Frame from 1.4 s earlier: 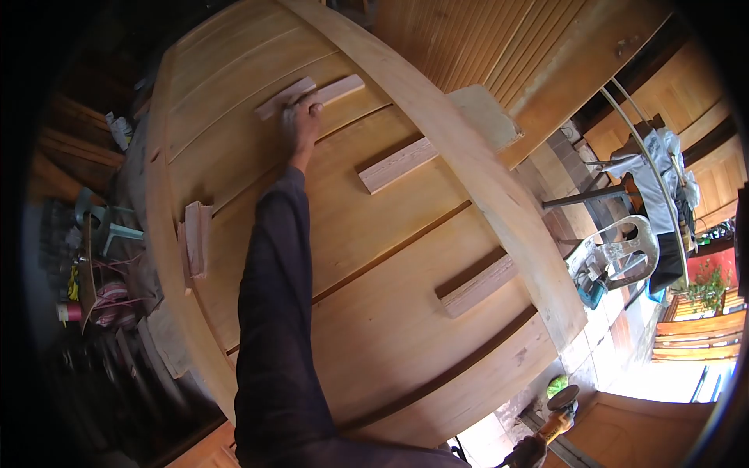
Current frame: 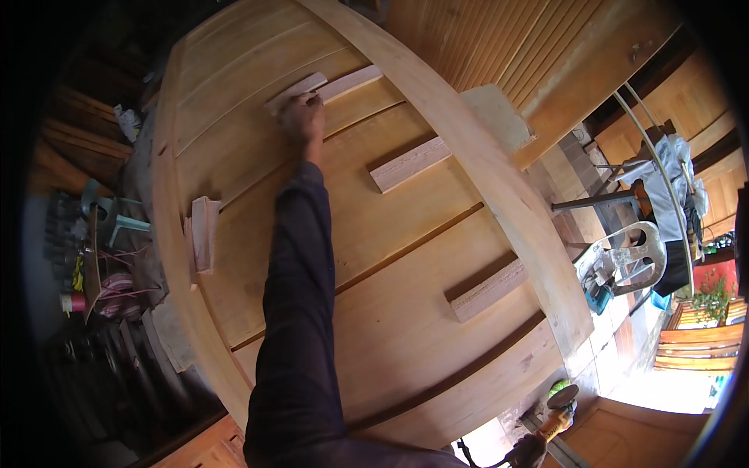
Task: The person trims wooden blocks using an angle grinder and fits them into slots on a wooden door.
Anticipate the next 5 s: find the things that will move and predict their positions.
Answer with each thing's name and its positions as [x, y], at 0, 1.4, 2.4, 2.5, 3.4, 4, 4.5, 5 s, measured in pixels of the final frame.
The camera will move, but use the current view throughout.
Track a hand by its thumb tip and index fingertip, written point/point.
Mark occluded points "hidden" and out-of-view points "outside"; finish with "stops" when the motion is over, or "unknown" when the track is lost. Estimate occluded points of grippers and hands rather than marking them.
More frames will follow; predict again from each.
yellow angle grinder: [556, 422] [554, 421] [536, 456] [531, 464] outside outside outside outside
pale wooden block: [296, 92] [300, 89] [340, 269] [414, 358] [427, 430] [439, 456] [434, 459] [430, 457]
left hand: [319, 95]/[314, 96] [296, 87]/[286, 77] [335, 283]/[311, 251] [399, 365]/[390, 340] [439, 422]/[462, 433] [419, 456]/[435, 445] [415, 460]/[434, 446] [417, 458]/[433, 438]
right hand: [574, 391]/[567, 396] [564, 401]/[556, 406] [517, 462]/[508, 464] outside outside outside outside outside

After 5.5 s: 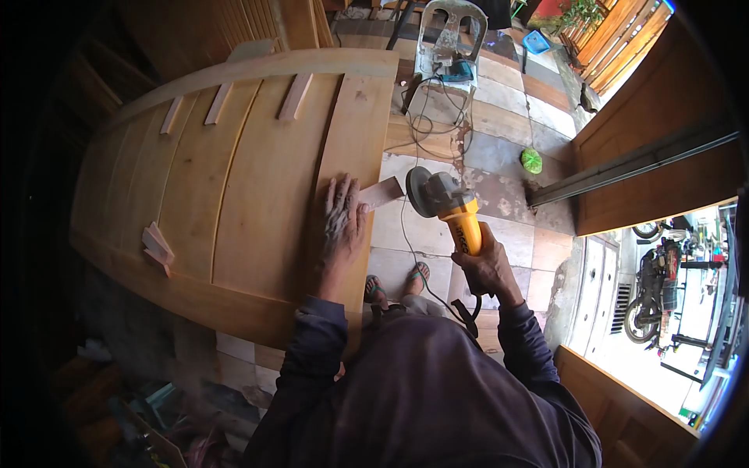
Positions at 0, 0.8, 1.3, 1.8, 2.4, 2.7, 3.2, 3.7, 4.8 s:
yellow angle grinder: [459, 218] [455, 210] [445, 220] [445, 217] [458, 215] [454, 206] [455, 192] [456, 201] [454, 211]
right hand: [454, 255]/[467, 230] [451, 248]/[456, 226] [440, 254]/[444, 237] [440, 252]/[444, 233] [461, 253]/[471, 223] [463, 241]/[467, 210] [461, 226]/[464, 194] [463, 239]/[470, 206] [451, 248]/[461, 226]

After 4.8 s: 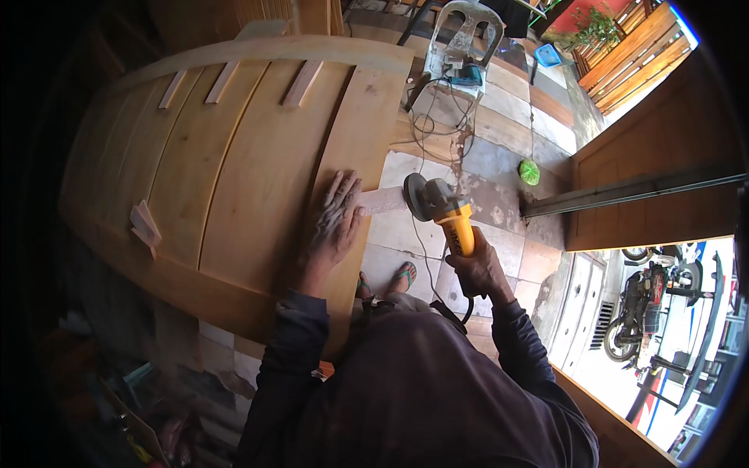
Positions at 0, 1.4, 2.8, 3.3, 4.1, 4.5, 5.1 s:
yellow angle grinder: [454, 220] [438, 238] [514, 195] [516, 156] [480, 97] [509, 136] [565, 195]
pale wooden block: [377, 201] hidden [278, 206] [199, 177] [140, 119] stops
right hand: [448, 257]/[459, 236] [429, 269]/[432, 251] [506, 214]/[504, 216] [508, 156]/[506, 165] [467, 72]/[465, 79] [507, 141]/[503, 148] [562, 220]/[545, 201]

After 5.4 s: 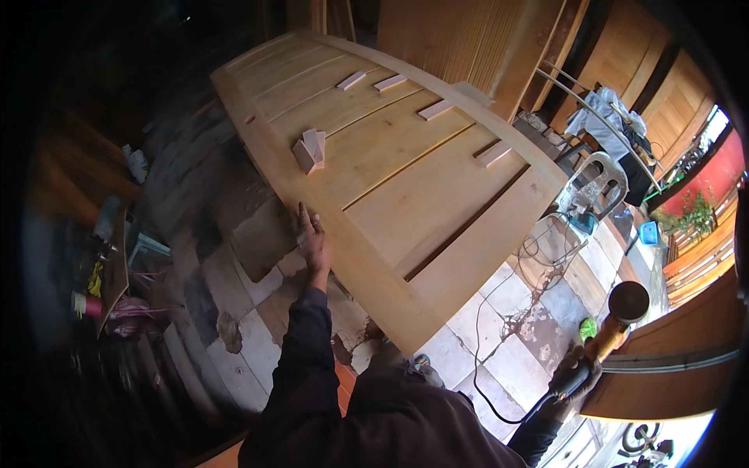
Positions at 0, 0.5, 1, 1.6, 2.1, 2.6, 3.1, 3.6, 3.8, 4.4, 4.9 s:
yellow angle grinder: [607, 337] [552, 330] [469, 334] [381, 346] [283, 312] [300, 313] [252, 301] hidden hidden hidden hidden
pale wooden block: [351, 81] [351, 81] [351, 81] [351, 81] [351, 81] [351, 81] [341, 70] [346, 60] [349, 59] [345, 57] [343, 56]
left hand: [316, 214]/[301, 202] [352, 222]/[347, 198] [351, 245]/[358, 214] [279, 232]/[311, 223] [247, 148]/[256, 144] [319, 94]/[321, 83] [338, 81]/[339, 67] [344, 70]/[346, 64] [348, 69]/[349, 63] [344, 72]/[338, 65] [344, 71]/[337, 66]
right hand: [595, 363]/[587, 338] [528, 361]/[526, 329] [444, 349]/[446, 336] [355, 342]/[376, 338] [265, 308]/[289, 305] [282, 305]/[302, 299] [246, 289]/[263, 297] unknown

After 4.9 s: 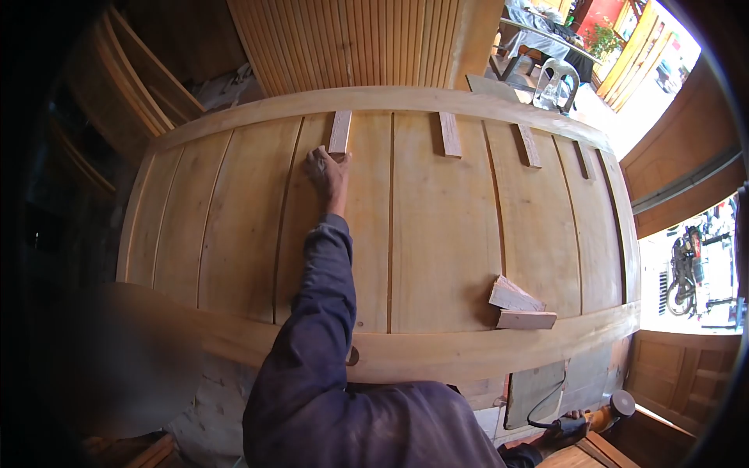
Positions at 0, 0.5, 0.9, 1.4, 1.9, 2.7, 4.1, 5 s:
yellow angle grinder: hidden [605, 423] [608, 419] [607, 416] [603, 420] [599, 443] [651, 371] [665, 328]
pale wooden block: [527, 319] [527, 319] [527, 319] [527, 319] [532, 324] [541, 339] [572, 332] [625, 298]
left hand: [347, 153]/[325, 151] [342, 152]/[327, 154] [345, 157]/[317, 145] [379, 246]/[363, 233] [528, 330]/[535, 316] [543, 340]/[547, 332] [562, 338]/[583, 316] [639, 297]/[623, 296]

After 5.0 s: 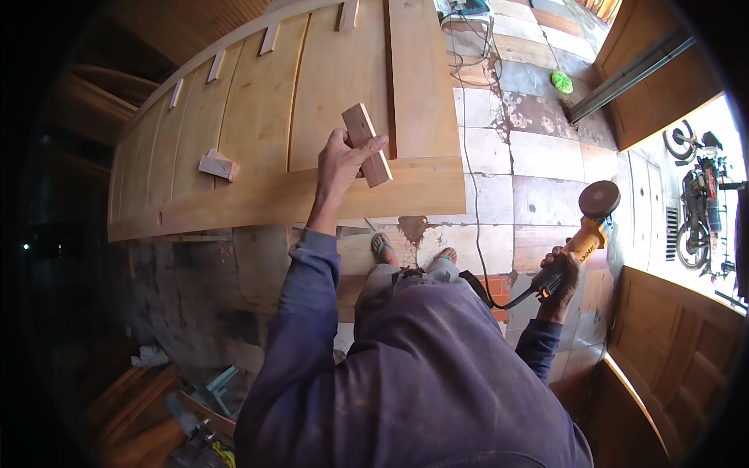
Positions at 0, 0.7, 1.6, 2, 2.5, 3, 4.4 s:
yellow angle grinder: [584, 240] [580, 243] [520, 220] [532, 226] [529, 213] [524, 218] [511, 227]
pale wooden block: [366, 145] [446, 173] [447, 183] [454, 183] [454, 185] [454, 185] [438, 182]
left hand: [385, 138]/[361, 143] [448, 190]/[451, 161] [442, 193]/[445, 167] stops
right hand: [572, 254]/[567, 239] [562, 257]/[557, 252] [506, 262]/[530, 237] [514, 264]/[537, 244] [519, 255]/[540, 232] [506, 258]/[530, 235] [501, 258]/[501, 241]

